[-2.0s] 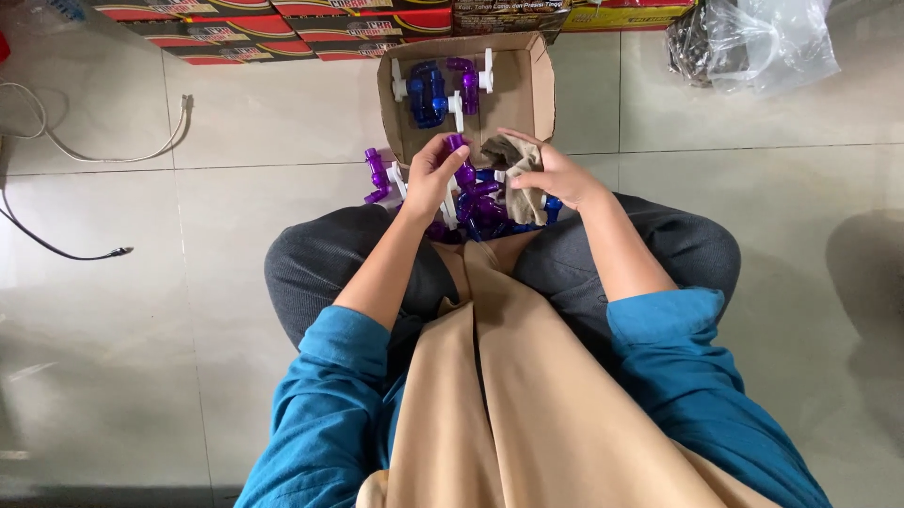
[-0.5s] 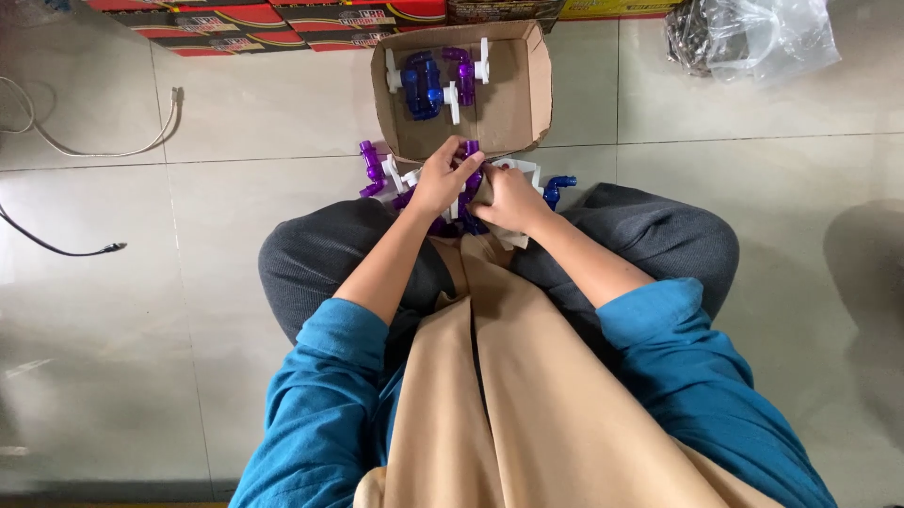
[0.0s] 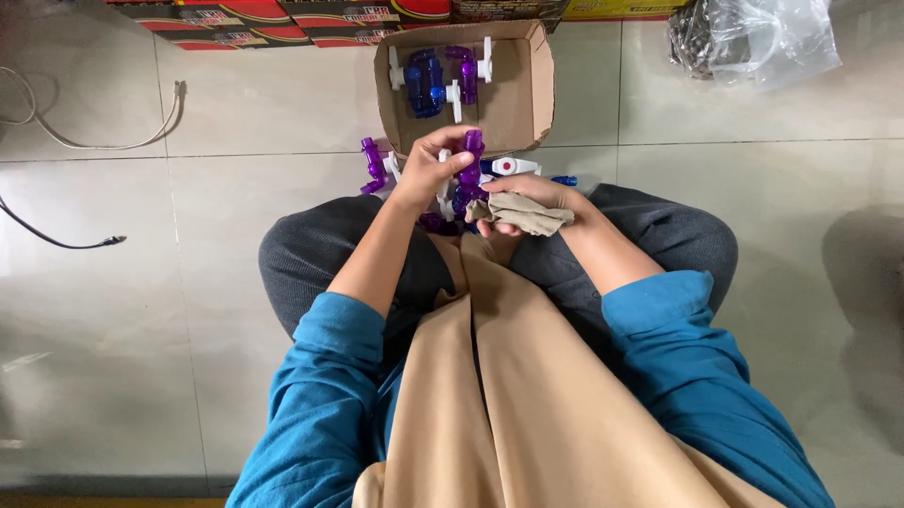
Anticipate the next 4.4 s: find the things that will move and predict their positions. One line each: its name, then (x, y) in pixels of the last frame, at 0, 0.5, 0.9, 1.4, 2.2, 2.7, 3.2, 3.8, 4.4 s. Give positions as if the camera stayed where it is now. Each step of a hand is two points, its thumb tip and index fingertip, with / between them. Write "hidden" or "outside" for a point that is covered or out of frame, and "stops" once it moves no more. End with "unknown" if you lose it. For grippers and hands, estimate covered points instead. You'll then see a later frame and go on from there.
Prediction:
beige wiping cloth: (523, 214) (521, 205) (525, 179) (531, 136) (526, 166) (535, 147) (492, 166) (511, 222) (483, 165)
purple plastic tap with white handle: (469, 164) (475, 148) (476, 161) (471, 144) (471, 150) (468, 155) (465, 151) (469, 177) (464, 181)
left hand: (476, 154)/(476, 126) (470, 147)/(462, 118) (481, 157)/(479, 133) (479, 159)/(460, 126) (483, 162)/(479, 126) (478, 164)/(474, 128) (470, 145)/(473, 126) (481, 157)/(484, 151) (447, 135)/(452, 146)
right hand: (475, 186)/(480, 222) (491, 164)/(495, 165) (491, 155)/(472, 128) (530, 120)/(527, 109) (515, 144)/(502, 131) (534, 109)/(511, 111) (476, 188)/(487, 149) (469, 187)/(471, 200) (475, 163)/(461, 127)

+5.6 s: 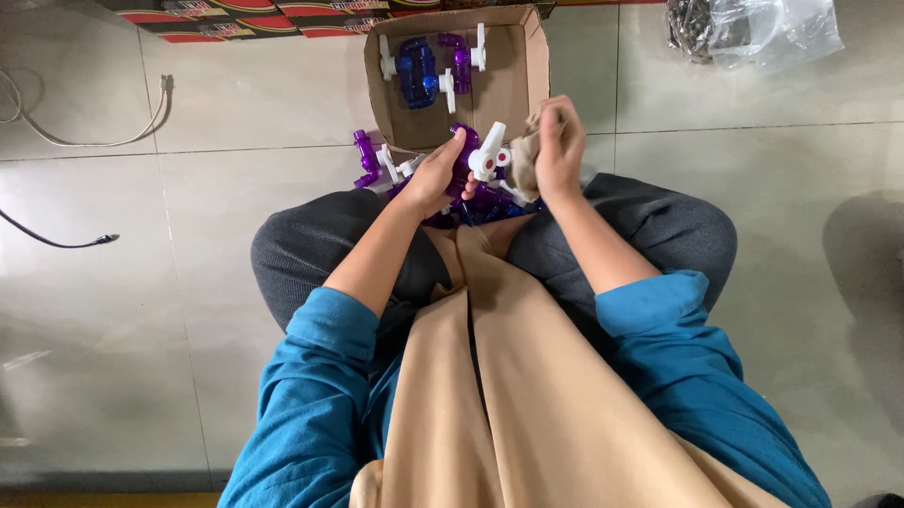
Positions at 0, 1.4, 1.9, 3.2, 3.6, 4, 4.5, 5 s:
beige wiping cloth: (525, 159) (531, 120) (485, 211) (532, 144) (530, 130) (534, 133) (554, 116) (556, 117)
purple plastic tap with white handle: (468, 159) (493, 188) (443, 148) (506, 81) (496, 77) (496, 83) (494, 59) (495, 59)
left hand: (461, 129)/(481, 148) (507, 206)/(506, 198) (458, 129)/(453, 122) (466, 138)/(470, 128) (456, 132)/(461, 122) (446, 128)/(451, 120) stops
right hand: (544, 112)/(533, 127) (514, 109)/(526, 100) (476, 183)/(468, 170) (517, 82)/(515, 64) (490, 100)/(502, 66) (500, 109)/(503, 69) (519, 87)/(513, 45) (524, 80)/(523, 35)

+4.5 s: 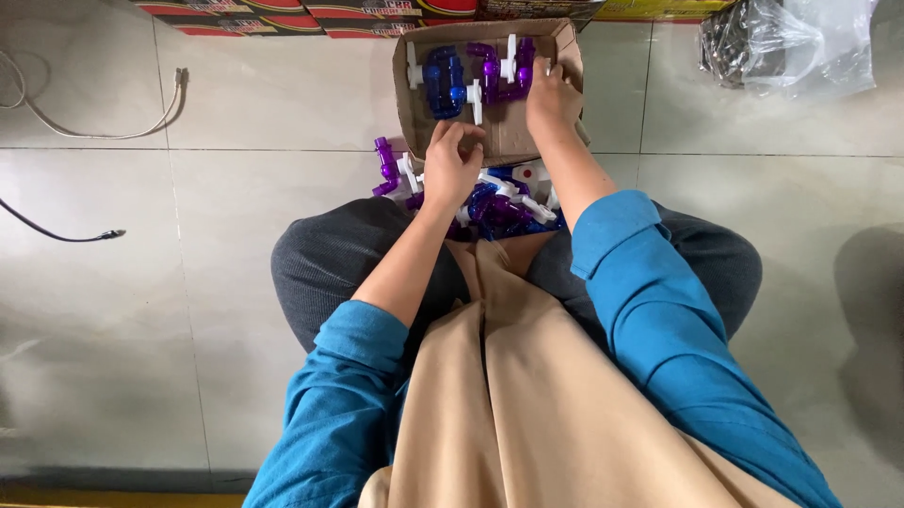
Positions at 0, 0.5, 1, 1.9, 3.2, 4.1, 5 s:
beige wiping cloth: (581, 134) (582, 136) hidden hidden (555, 236) (536, 197) (522, 217)
purple plastic tap with white handle: (523, 73) (524, 73) (528, 74) (523, 72) (531, 92) stops
purple plastic tap with white handle: hidden hidden hidden hidden (495, 209) (484, 211) (475, 213)
left hand: (476, 146)/(482, 139) (479, 146)/(484, 138) (477, 147)/(483, 140) (478, 148)/(483, 139) (487, 223)/(476, 188) (476, 205)/(467, 190) (485, 189)/(485, 182)
right hand: (547, 103)/(543, 59) (552, 96)/(554, 50) (553, 137)/(544, 85) (540, 123)/(543, 81) (546, 194)/(538, 205) (544, 191)/(546, 160) (503, 220)/(534, 190)

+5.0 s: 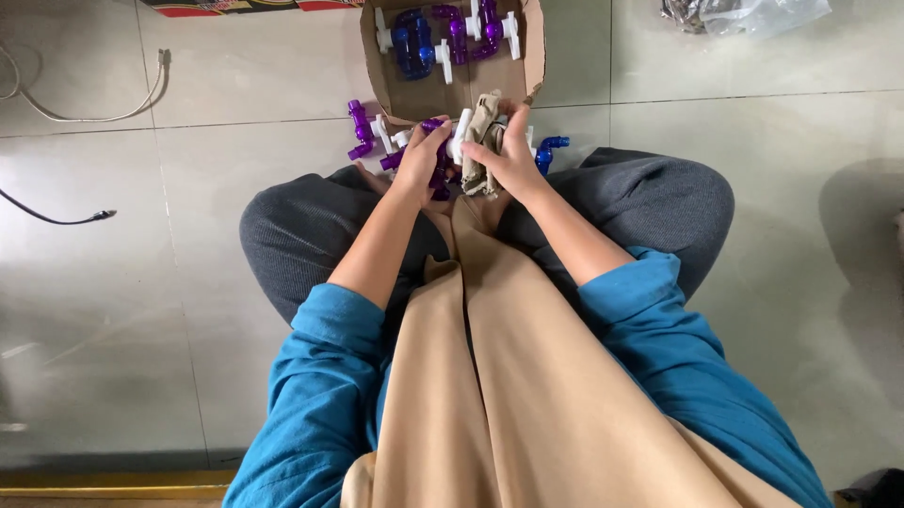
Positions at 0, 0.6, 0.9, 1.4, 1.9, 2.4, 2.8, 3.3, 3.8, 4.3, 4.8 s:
beige wiping cloth: (483, 143) (467, 111) (443, 144) (430, 160) (498, 106) (488, 106) (549, 79) (508, 116) (499, 109) (480, 132) (503, 145)
purple plastic tap with white handle: (442, 151) (444, 154) (440, 154) (439, 150) (460, 122) (470, 130) (469, 124) (469, 126) (453, 123) (449, 121) (462, 134)
left hand: (447, 122)/(451, 120) (451, 130)/(457, 132) (448, 119)/(453, 127) (440, 120)/(440, 120) (470, 138)/(461, 117) (466, 142)/(471, 111) (476, 136)/(470, 113) (464, 131)/(472, 122) (470, 134)/(446, 111) (456, 120)/(444, 113) (488, 145)/(477, 109)
right hand: (464, 145)/(494, 117) (478, 116)/(463, 106) (450, 153)/(442, 133) (439, 167)/(436, 155) (503, 102)/(513, 83) (495, 124)/(494, 93) (552, 73)/(573, 57) (504, 103)/(501, 88) (507, 94)/(505, 86) (485, 124)/(485, 113) (500, 122)/(497, 103)

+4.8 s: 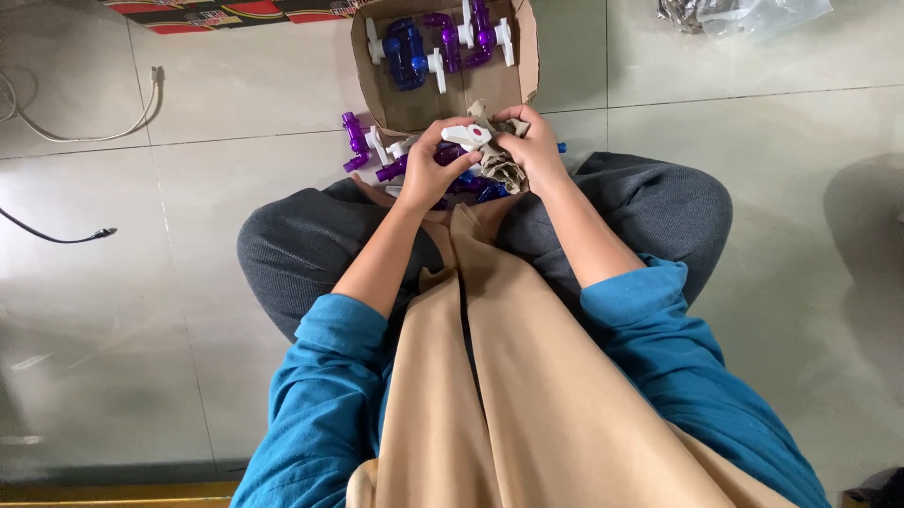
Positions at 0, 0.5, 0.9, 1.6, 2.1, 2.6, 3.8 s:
beige wiping cloth: (500, 155) (492, 142) (468, 138) (509, 135) (507, 153) (510, 171) (489, 134)
purple plastic tap with white handle: (458, 147) (452, 142) (441, 147) (472, 142) (482, 124) (471, 129) (443, 110)
left hand: (485, 157)/(472, 121) (457, 133)/(450, 113) (442, 124)/(428, 127) (459, 139)/(455, 108) (472, 133)/(468, 123) (468, 140)/(474, 124) (433, 129)/(430, 105)
right hand: (496, 133)/(492, 114) (492, 128)/(492, 113) (471, 134)/(475, 123) (492, 93)/(494, 111) (491, 115)/(496, 121) (486, 156)/(483, 146) (501, 137)/(506, 110)

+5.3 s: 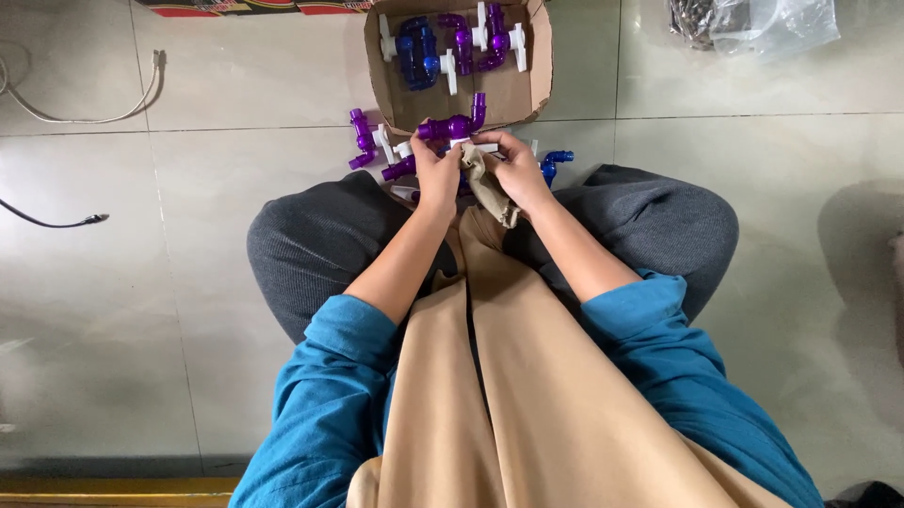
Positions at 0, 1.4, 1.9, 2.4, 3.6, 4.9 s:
beige wiping cloth: (489, 186) (485, 128) (462, 117) (444, 117) (552, 174) (530, 115)
purple plastic tap with white handle: (456, 127) (444, 93) (437, 81) (414, 98) stops
purple plastic tap with white handle: hidden hidden (419, 189) (419, 189) hidden (457, 134)
left hand: (458, 143)/(430, 126) (435, 117)/(446, 100) (443, 123)/(460, 129) (445, 127)/(447, 122) (434, 187)/(426, 168) (428, 122)/(447, 119)
right hand: (474, 155)/(468, 134) (454, 103)/(438, 68) (439, 99)/(441, 70) (425, 103)/(420, 90) (526, 143)/(515, 123) (535, 116)/(539, 99)

